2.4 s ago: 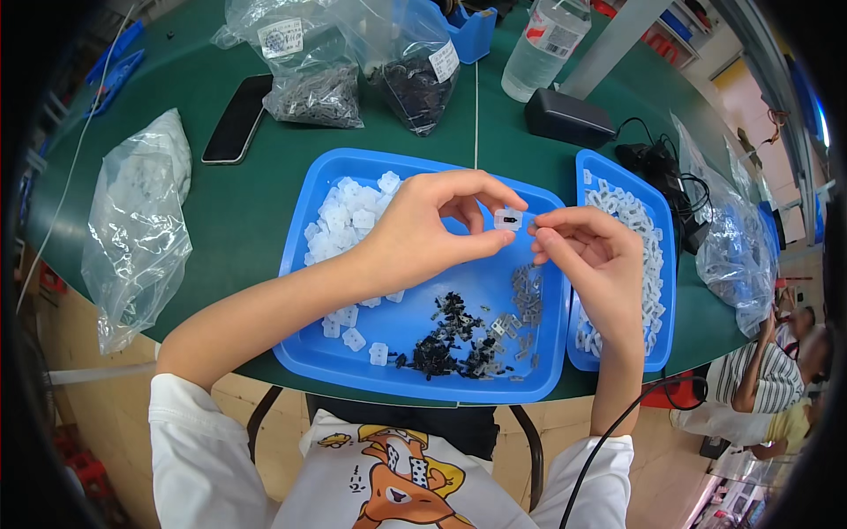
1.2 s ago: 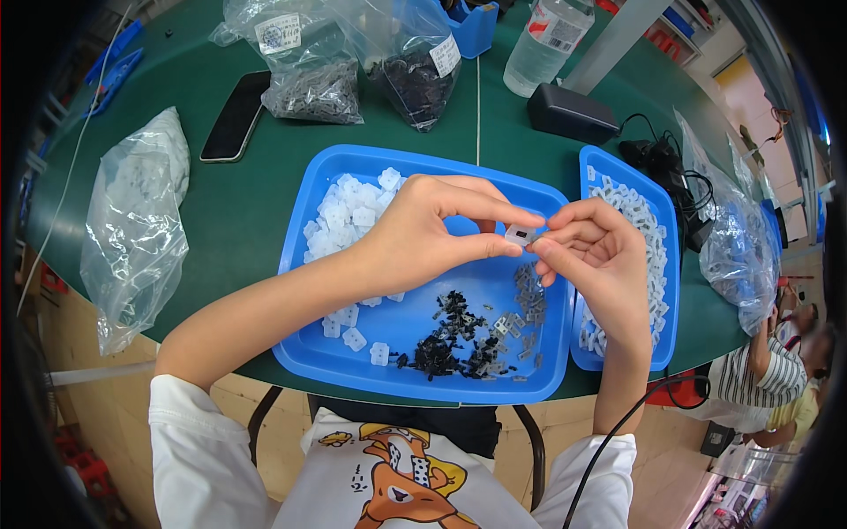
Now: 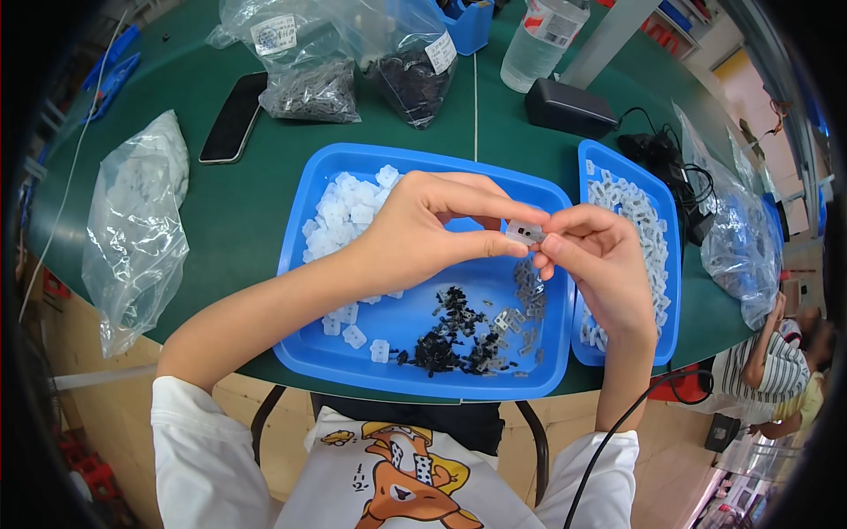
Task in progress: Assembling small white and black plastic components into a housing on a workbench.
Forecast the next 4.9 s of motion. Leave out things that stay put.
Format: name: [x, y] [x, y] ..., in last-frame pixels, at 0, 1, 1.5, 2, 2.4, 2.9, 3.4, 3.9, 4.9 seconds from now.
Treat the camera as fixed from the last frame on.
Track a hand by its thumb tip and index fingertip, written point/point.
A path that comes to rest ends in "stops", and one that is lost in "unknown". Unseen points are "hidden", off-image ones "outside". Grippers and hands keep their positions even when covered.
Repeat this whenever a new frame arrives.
white plastic housing with black insert: [524, 233] [515, 229] [659, 246] hidden hidden hidden hidden hidden hidden
white plastic housing: hidden hidden hidden [426, 250] [449, 215] [492, 201] [464, 169] [473, 188] [487, 193]
small black plastic insert: hidden hidden hidden hidden hidden [522, 216] [491, 207] [491, 207] hidden
left hand: [506, 256]/[533, 221] [504, 253]/[527, 217] [445, 233]/[450, 215] [412, 249]/[419, 234] [450, 227]/[453, 214] [491, 188]/[505, 192] [466, 155]/[475, 160] [468, 169]/[480, 179] [481, 183]/[495, 182]
right hand: [544, 240]/[536, 225] [528, 235]/[534, 228] [645, 244]/[656, 236] [488, 304]/[480, 290] [481, 262]/[480, 246] [525, 227]/[525, 219] [516, 234]/[512, 206] [502, 251]/[497, 240] [519, 224]/[516, 205]

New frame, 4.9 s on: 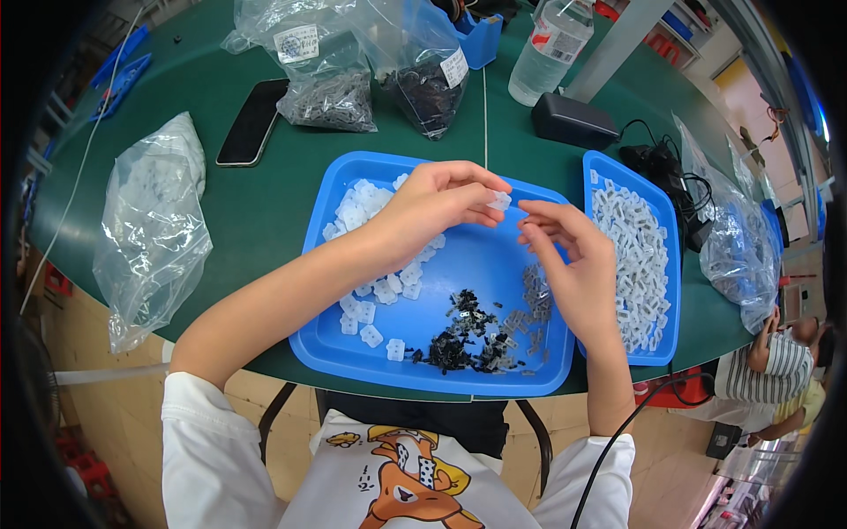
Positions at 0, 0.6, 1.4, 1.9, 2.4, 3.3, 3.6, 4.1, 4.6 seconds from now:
white plastic housing: [499, 201] [517, 207] [528, 213] [531, 223] [533, 219] [508, 213] [500, 212] [494, 196] [500, 203]
small black plastic insert: hidden [525, 225] [529, 217] [528, 226] [530, 224] [511, 216] [505, 214] [499, 199] [501, 203]
left hand: [494, 192]/[506, 191] [509, 205]/[518, 197] [520, 219]/[523, 206] [517, 231]/[523, 219] [524, 235]/[524, 213] [501, 224]/[515, 205] [493, 218]/[513, 208] [497, 203]/[508, 192] [505, 220]/[514, 196]
right hand: [528, 231]/[525, 213] [532, 233]/[532, 223] [533, 228]/[536, 220] [527, 230]/[530, 221] [531, 231]/[532, 216] [533, 239]/[535, 223] [545, 269]/[540, 257] [532, 276]/[528, 266] [525, 275]/[528, 265]

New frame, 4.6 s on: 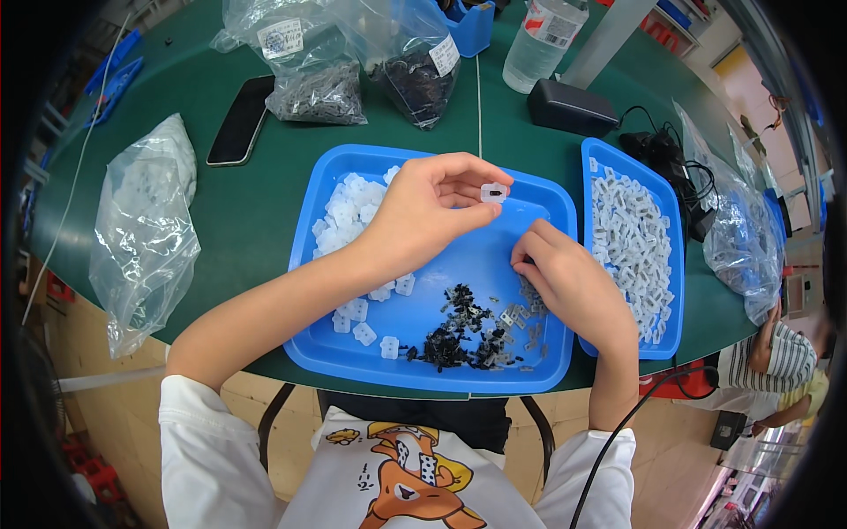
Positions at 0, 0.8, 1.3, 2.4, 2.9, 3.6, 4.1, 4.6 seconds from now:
white plastic housing: [494, 193] [495, 194] [500, 200] [513, 218] [491, 216] [483, 213] [494, 214] [485, 195]
small black plastic insert: [495, 193] [497, 195] [503, 200] [515, 218] [491, 216] hidden hidden hidden
small metal clip: hidden hidden hidden [530, 218] [511, 213] [502, 215] hidden hidden
left hand: [499, 211]/[508, 186] [500, 212]/[507, 186] [503, 220]/[512, 194] [506, 238]/[518, 204] [490, 236]/[503, 202] [486, 221]/[497, 201] [493, 215]/[500, 201] [491, 201]/[494, 186]
right hand: [523, 267]/[526, 257] [534, 259]/[534, 247] [530, 260]/[535, 252] [539, 219]/[535, 211] [521, 222]/[521, 212] [514, 223]/[516, 227] [504, 236]/[498, 232] [495, 254]/[490, 227]

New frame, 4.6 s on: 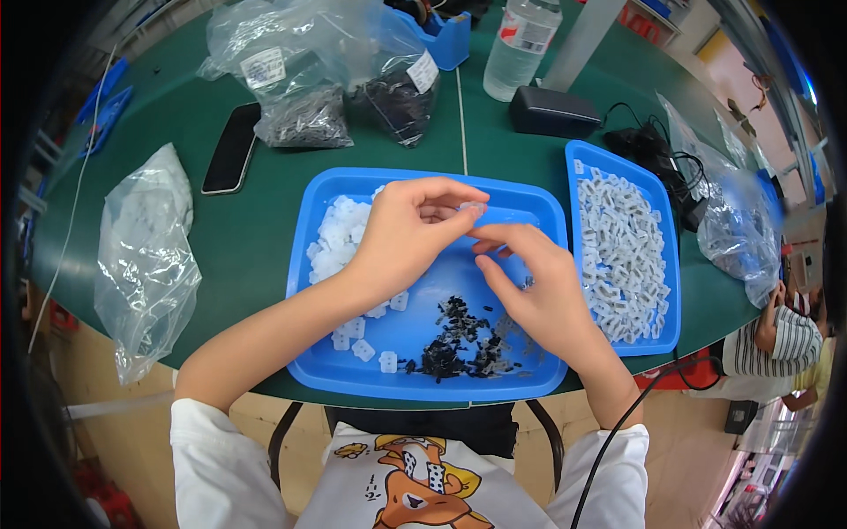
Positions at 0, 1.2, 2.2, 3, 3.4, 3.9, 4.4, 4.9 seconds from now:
white plastic housing: [471, 208] [478, 202] [500, 217] [503, 233] [507, 225] [507, 233] [498, 239] hidden
small black plastic insert: hidden [480, 203] [501, 217] [503, 233] [505, 224] [505, 232] hidden hidden
left hand: [476, 213]/[480, 198] [482, 222]/[482, 191] [495, 234]/[499, 206] [494, 249]/[501, 222] [500, 240]/[505, 212] [497, 250]/[502, 222] [496, 257]/[494, 228] [443, 274]/[442, 248]
right hand: [484, 265]/[477, 239] [473, 280]/[475, 271] [521, 225]/[518, 214] [518, 237]/[518, 226] [528, 230]/[518, 217] [523, 234]/[519, 225] [502, 241]/[506, 236] [620, 231]/[629, 226]

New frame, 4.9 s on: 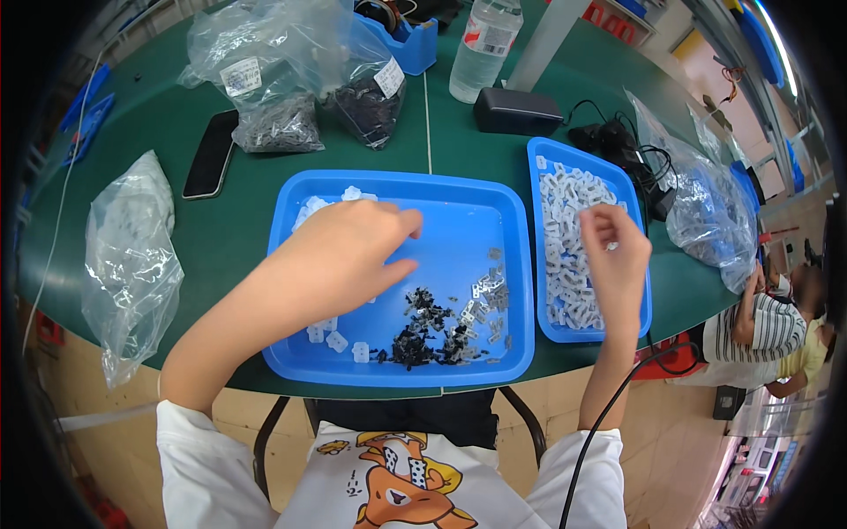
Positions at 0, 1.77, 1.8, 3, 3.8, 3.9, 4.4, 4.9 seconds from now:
white plastic housing: hidden [435, 198] [435, 196] [440, 204] [455, 211] [459, 216] stops
left hand: [407, 266]/[405, 243] [434, 202]/[440, 194] [433, 201]/[439, 194] [441, 212]/[444, 195] [450, 217]/[456, 202] [452, 221]/[458, 206] [452, 227]/[463, 205] [452, 231]/[464, 211]
right hand: [580, 220]/[590, 215] [443, 295]/[441, 292] [442, 294]/[440, 289] [475, 231]/[474, 215] [479, 229]/[476, 210] [477, 230]/[476, 209] [475, 229]/[479, 207] [473, 229]/[476, 214]

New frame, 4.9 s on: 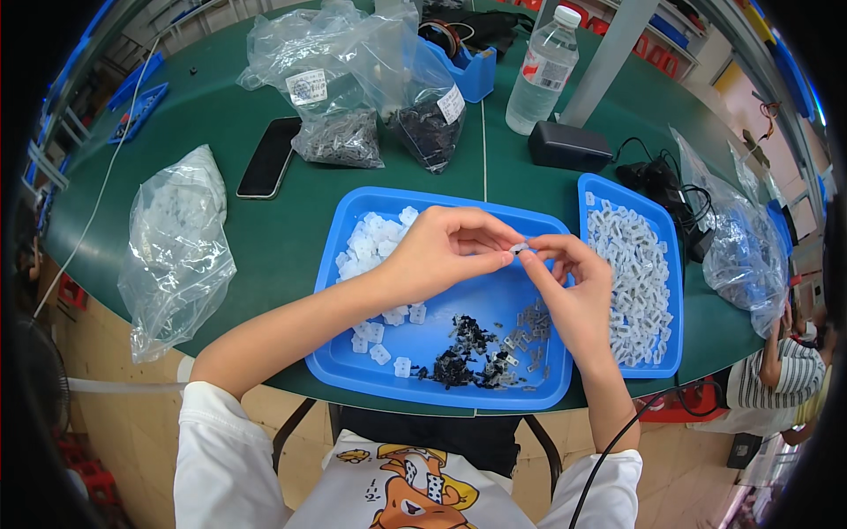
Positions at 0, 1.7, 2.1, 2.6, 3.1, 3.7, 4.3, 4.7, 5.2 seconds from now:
white plastic housing: [519, 247] [512, 269] [509, 262] [505, 234] [498, 235] [498, 221] [492, 235] [495, 234] [509, 252]
small black plastic insert: [519, 253] [512, 272] [508, 264] [507, 238] [500, 237] [499, 222] [498, 229] [497, 234] [510, 252]
left hand: [507, 260]/[518, 242] [504, 273]/[513, 248] [502, 264]/[503, 243] [503, 242]/[508, 235] [497, 235]/[501, 231] [499, 241]/[501, 210] [495, 237]/[491, 228] [503, 248]/[507, 229] [510, 267]/[515, 245]
right hand: [525, 260]/[529, 246] [511, 280]/[521, 282] [511, 273]/[518, 276] [520, 285]/[524, 273] [529, 322]/[526, 310] [539, 270]/[531, 252] [542, 261]/[538, 256] [539, 265]/[537, 253] [535, 266]/[535, 252]

